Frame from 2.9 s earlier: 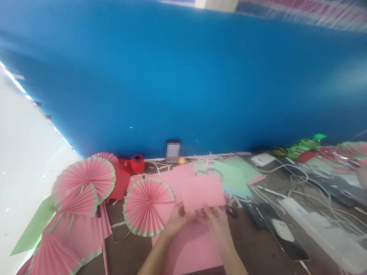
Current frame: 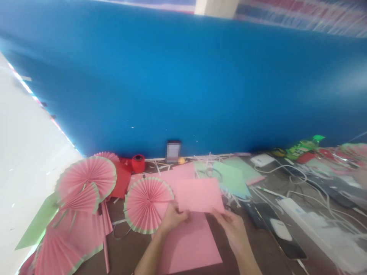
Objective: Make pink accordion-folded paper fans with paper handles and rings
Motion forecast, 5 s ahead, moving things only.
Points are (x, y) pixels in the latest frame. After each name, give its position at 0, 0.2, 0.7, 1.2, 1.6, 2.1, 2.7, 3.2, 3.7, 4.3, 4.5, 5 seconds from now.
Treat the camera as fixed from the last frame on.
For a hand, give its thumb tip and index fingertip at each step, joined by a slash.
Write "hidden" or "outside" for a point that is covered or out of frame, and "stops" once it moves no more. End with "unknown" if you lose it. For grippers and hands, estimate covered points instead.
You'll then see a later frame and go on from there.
pink paper sheet: (198, 196) (212, 194) (202, 202) (197, 212) (202, 221) (201, 211) (211, 226) (205, 202) (192, 205) (200, 227) (200, 231) (194, 237)
left hand: (190, 211)/(190, 216) (185, 206)/(185, 211) (195, 213)/(200, 212) (195, 213)/(198, 216) (195, 214)/(199, 218) (190, 209)/(194, 212) (193, 214)/(196, 222) (196, 213)/(198, 201) (191, 209)/(188, 214) (190, 220)/(187, 219) (179, 205)/(174, 191) (189, 208)/(194, 210)
right hand: (213, 209)/(211, 209) (226, 209)/(225, 213) (219, 208)/(217, 215) (205, 216)/(201, 222) (218, 222)/(216, 229) (215, 218)/(210, 216) (229, 217)/(224, 219) (224, 207)/(221, 206) (197, 218)/(203, 199) (205, 200)/(202, 194) (205, 201)/(202, 199) (196, 206)/(194, 207)

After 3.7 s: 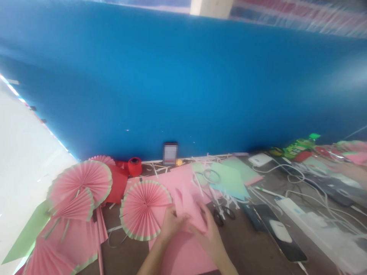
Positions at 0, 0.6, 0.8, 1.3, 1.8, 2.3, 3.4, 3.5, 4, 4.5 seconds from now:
pink paper sheet: (190, 209) (198, 231) (198, 236) (192, 242) (191, 245) (192, 245) (181, 219) (182, 220) (177, 221) (172, 226)
left hand: (189, 213)/(185, 219) (188, 225)/(185, 223) (177, 209)/(171, 194) (187, 212)/(192, 213) (186, 213)/(191, 215) (185, 209)/(187, 213) (182, 218)/(180, 205) (183, 221)/(180, 207) (177, 223)/(174, 206) (176, 222)/(173, 204)
right hand: (194, 222)/(200, 202) (203, 203)/(199, 197) (203, 204)/(200, 202) (194, 210)/(192, 211) (194, 213)/(190, 214) (194, 212)/(191, 214) (188, 207)/(183, 195) (188, 209)/(182, 197) (184, 212)/(179, 198) (184, 211)/(179, 197)

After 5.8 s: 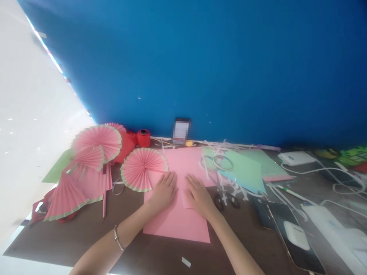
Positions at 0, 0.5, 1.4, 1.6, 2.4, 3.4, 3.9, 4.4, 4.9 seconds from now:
pink paper sheet: (169, 191) (170, 182) (170, 184) (170, 185) (175, 183) (175, 194) (186, 174) (181, 174) (181, 176)
pink paper half sheet: (196, 192) (196, 183) (197, 184) (199, 183) (218, 159) (218, 159) (218, 159) (198, 168) (208, 167)
left hand: (176, 188)/(177, 175) (175, 179)/(177, 168) (174, 183)/(178, 174) (172, 185)/(177, 180) (173, 194)/(176, 185) (166, 178)/(168, 172) (173, 176)/(179, 175) (172, 188)/(173, 188) (172, 188)/(177, 188)
right hand: (188, 189)/(185, 176) (187, 182)/(186, 169) (188, 182)/(186, 170) (189, 182)/(185, 170) (187, 169)/(184, 165) (187, 179)/(187, 174) (207, 177)/(201, 175) (194, 182)/(192, 180) unknown

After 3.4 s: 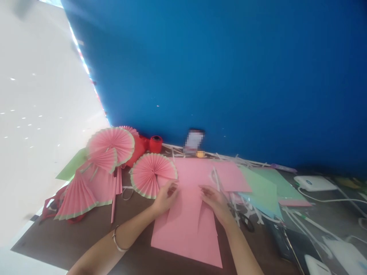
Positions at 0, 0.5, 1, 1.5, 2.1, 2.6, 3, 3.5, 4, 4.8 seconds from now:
pink paper sheet: (186, 208) (203, 190) (193, 187) (193, 189) (196, 194) (197, 196) (195, 192) (195, 191) (192, 190) (191, 190)
pink paper half sheet: (232, 176) (232, 176) (211, 183) (221, 182) (232, 181) stops
left hand: (178, 190)/(180, 183) (189, 190)/(196, 190) (182, 200)/(183, 200) (183, 201)/(188, 201) (192, 211)/(193, 211) (185, 208)/(189, 210) (177, 192)/(179, 186) (180, 205)/(188, 195) (182, 207)/(190, 194) (182, 208)/(189, 193)
right hand: (200, 193)/(199, 188) (226, 196)/(219, 193) (207, 198)/(204, 195) unknown

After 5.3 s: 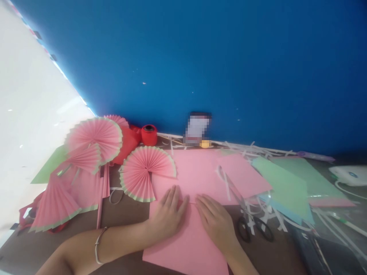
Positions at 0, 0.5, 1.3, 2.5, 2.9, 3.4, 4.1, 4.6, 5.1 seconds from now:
left hand: (181, 213)/(189, 195) (181, 212)/(190, 195) (189, 226)/(189, 196) (177, 204)/(178, 202) (177, 203)/(178, 203) (175, 190)/(173, 190) (176, 188)/(173, 189) stops
right hand: (202, 206)/(195, 201) (206, 206)/(195, 201) (194, 218)/(191, 200) (209, 220)/(209, 203) (202, 209)/(198, 203) (208, 200)/(206, 203) (207, 195)/(209, 201) stops

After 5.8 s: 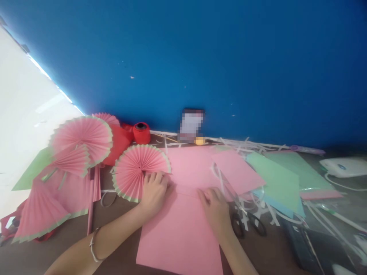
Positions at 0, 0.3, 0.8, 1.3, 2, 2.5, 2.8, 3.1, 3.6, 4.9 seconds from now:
pink paper sheet: (186, 183) (186, 184) (186, 184) (186, 185) (187, 185) (187, 185) (187, 185) (187, 185) (189, 187) (192, 197)
left hand: (170, 183)/(166, 184) (171, 188)/(176, 187) (179, 208)/(183, 193) (192, 226)/(183, 191) (189, 223)/(184, 191) (188, 221)/(185, 191) (189, 224)/(185, 192) (189, 223)/(186, 191) (188, 220)/(186, 190) (178, 192)/(177, 188)
right hand: (200, 191)/(202, 197) (200, 191)/(202, 197) (199, 191)/(202, 198) (199, 191)/(202, 198) (201, 191)/(202, 196) (202, 191)/(202, 197) (201, 197)/(200, 189) (193, 205)/(189, 193) (200, 194)/(203, 190) (205, 199)/(207, 201)

